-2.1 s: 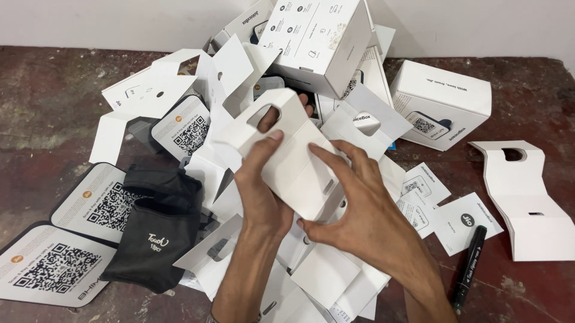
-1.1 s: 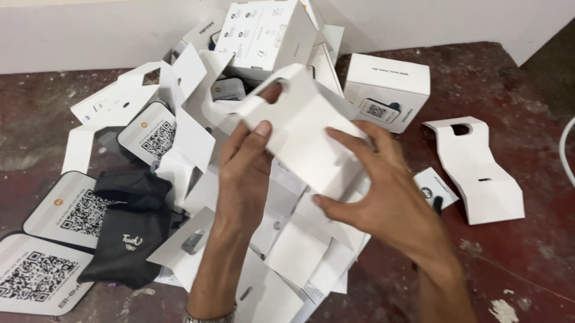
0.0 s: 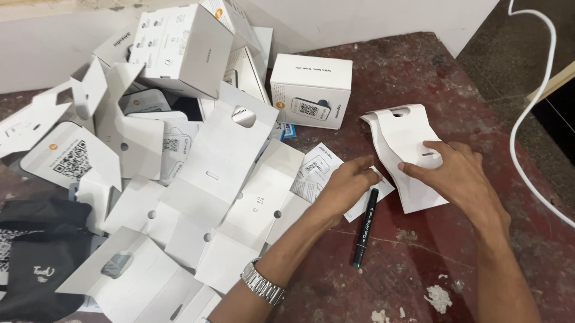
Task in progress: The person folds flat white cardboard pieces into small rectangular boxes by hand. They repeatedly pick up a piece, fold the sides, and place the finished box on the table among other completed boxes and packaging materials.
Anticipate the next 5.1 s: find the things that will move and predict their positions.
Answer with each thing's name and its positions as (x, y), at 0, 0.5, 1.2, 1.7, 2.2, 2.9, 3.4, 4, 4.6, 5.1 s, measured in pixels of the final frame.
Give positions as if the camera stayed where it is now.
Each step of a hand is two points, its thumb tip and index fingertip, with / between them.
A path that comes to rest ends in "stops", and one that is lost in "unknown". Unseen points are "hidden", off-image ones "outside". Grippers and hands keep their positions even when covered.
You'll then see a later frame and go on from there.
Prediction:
white cardboard insert with oval cutout: (223, 157) (223, 157) (223, 157) (223, 157) (210, 142) (188, 133) (199, 114) (147, 138) (165, 130) (178, 134)
left hand: (379, 176)/(370, 160) (380, 169)/(382, 156) (385, 179)/(374, 148) (346, 190)/(343, 157) (204, 164)/(184, 129) (187, 158)/(190, 136) (182, 141)/(215, 160) (95, 132)/(122, 111) (128, 129)/(148, 111) (138, 140)/(165, 126)
right hand: (401, 172)/(427, 148) (390, 182)/(423, 154) (389, 187)/(425, 154) (384, 176)/(438, 138) (245, 182)/(257, 165) (192, 156)/(198, 135) (175, 168)/(224, 107) (175, 212)/(177, 136) (197, 202)/(195, 138) (207, 203)/(207, 142)

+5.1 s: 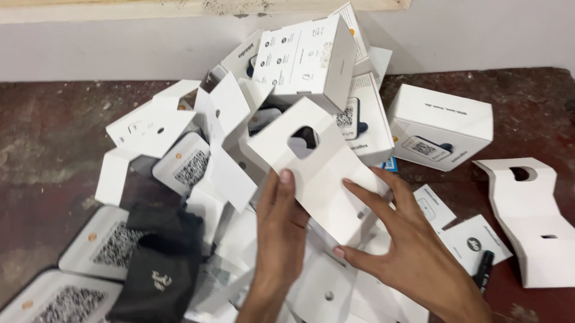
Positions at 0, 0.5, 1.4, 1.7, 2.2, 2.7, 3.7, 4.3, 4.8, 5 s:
white cardboard insert with oval cutout: (325, 175) (380, 196) (549, 218) (530, 218) (532, 219) (536, 222) stops
T-shaped white cardboard piece with round hole: (266, 251) (266, 251) (266, 251) (266, 251) (266, 251) (266, 251) (314, 233) (348, 177) (328, 168) (315, 168)
left hand: (284, 175)/(303, 158) (351, 185)/(363, 166) (520, 234)/(504, 220) (527, 230)/(493, 211) (542, 233)/(501, 213) (529, 238)/(500, 210) (283, 251)/(284, 225) (316, 198)/(311, 161) (268, 172)/(316, 160) (279, 174)/(288, 188)
right hand: (336, 254)/(341, 183) (400, 296)/(413, 220) (547, 260)/outside (521, 266)/(555, 240) (513, 269)/(552, 238) (530, 263)/outside (344, 226)/(358, 204) (444, 165)/(451, 147) (388, 229)/(389, 214) (354, 283)/(309, 262)

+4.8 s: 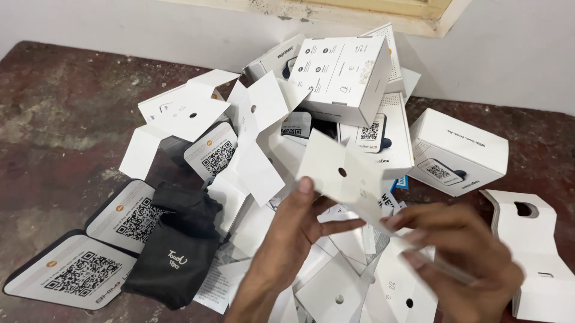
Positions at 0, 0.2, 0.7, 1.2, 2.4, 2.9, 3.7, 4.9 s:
T-shaped white cardboard piece with round hole: (352, 184) (337, 182) (348, 223) (369, 239) (443, 242) outside (572, 269) outside
left hand: (304, 181)/(343, 176) (308, 184)/(311, 197) (320, 227)/(310, 233) (266, 180)/(308, 188) (426, 241)/(424, 244) (525, 268)/(497, 238) (514, 231)/(501, 225) (525, 224)/(509, 218)
right hand: (409, 251)/(413, 238) (367, 297)/(328, 271) (392, 229)/(395, 190) (396, 233)/(398, 226) (521, 297)/(505, 270) outside outside outside

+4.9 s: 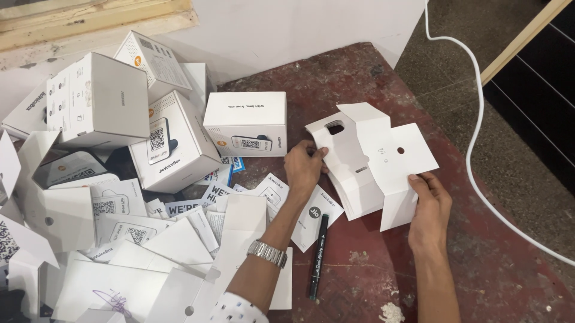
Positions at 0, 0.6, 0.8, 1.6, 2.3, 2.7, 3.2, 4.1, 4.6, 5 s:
white cardboard insert with oval cutout: (349, 160) (349, 160) (349, 160) (353, 157) (323, 127) (304, 91) (307, 92) (304, 83) (307, 88) (307, 88)
stack of white cardboard inserts: (347, 164) (347, 164) (347, 164) (352, 161) (322, 132) (302, 96) (306, 97) (302, 87) (307, 92) (307, 92)
T-shaped white cardboard piece with round hole: (390, 154) (381, 158) (365, 160) (296, 187) (297, 187) (297, 186) (299, 187) (299, 187) (303, 181) (345, 163)
white Jio product box: (246, 124) (237, 117) (230, 125) stops
left hand: (326, 150)/(318, 150) (281, 164)/(276, 150) (275, 181)/(270, 167) (276, 196)/(279, 186) (276, 199)/(273, 189) (276, 196)/(276, 188) (277, 196)/(274, 189) (277, 198)/(275, 190) (280, 191)/(282, 181) (328, 184)/(325, 174)
right hand: (414, 178)/(409, 172) (406, 180)/(402, 172) (393, 181)/(389, 173) (355, 188)/(389, 152) (316, 167)/(342, 132) (296, 126)/(319, 94) (299, 128)/(324, 97) (297, 117)/(320, 88) (325, 146)/(326, 135) (365, 174)/(375, 155)

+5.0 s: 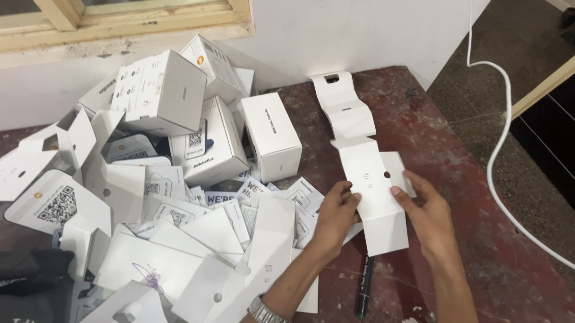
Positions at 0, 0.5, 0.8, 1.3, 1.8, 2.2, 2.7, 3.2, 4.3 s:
T-shaped white cardboard piece with round hole: (375, 178) (385, 188) (377, 187) stops
T-shaped white cardboard piece with round hole: (269, 274) (269, 274) (269, 274) (269, 274) (262, 266) (262, 241) (256, 189) (251, 216) (200, 212)
black marker pen: (365, 284) (357, 273) (321, 229) (281, 262) stops
white card with round Jio logo: hidden (335, 216) (314, 211) (302, 216) stops
left hand: (358, 195)/(354, 185) (375, 264)/(357, 212) (327, 232)/(315, 199) (287, 243)/(275, 208) (196, 242)/(194, 217) (174, 216)/(176, 196) (179, 208)/(187, 193) (191, 207)/(192, 187) (127, 195)/(135, 187)
right hand: (395, 190)/(405, 174) (410, 192)/(410, 180) (404, 191)/(400, 181) (313, 241)/(317, 213) (240, 269)/(270, 218) (238, 227)/(250, 209) (250, 164)/(253, 157) (224, 179)/(227, 164) (254, 211)/(257, 181)

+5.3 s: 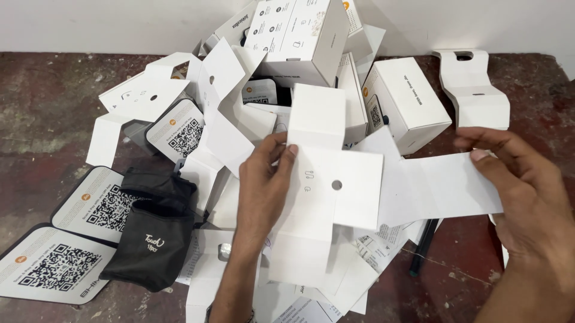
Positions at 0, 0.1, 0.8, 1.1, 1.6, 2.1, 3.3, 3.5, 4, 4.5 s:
T-shaped white cardboard piece with round hole: (391, 188) (385, 181) (337, 175) (343, 173) (361, 194) (348, 187) (354, 171) (355, 172) (350, 172) (348, 170)
left hand: (291, 147)/(292, 138) (291, 148)/(292, 141) (288, 148)/(288, 145) (293, 149)/(298, 145) (303, 148)/(309, 145) (312, 152)/(320, 150) (335, 173)/(334, 166) (339, 179)/(333, 171) (333, 182)/(330, 173) (330, 168)/(339, 172)
right hand: (472, 159)/(463, 142) (453, 160)/(437, 143) (332, 180)/(343, 143) (341, 175)/(370, 140) (368, 164)/(371, 162) (364, 157)/(368, 158) (371, 141)/(375, 146) (372, 143)/(376, 147) (366, 144)/(373, 138) (364, 150)/(376, 127)

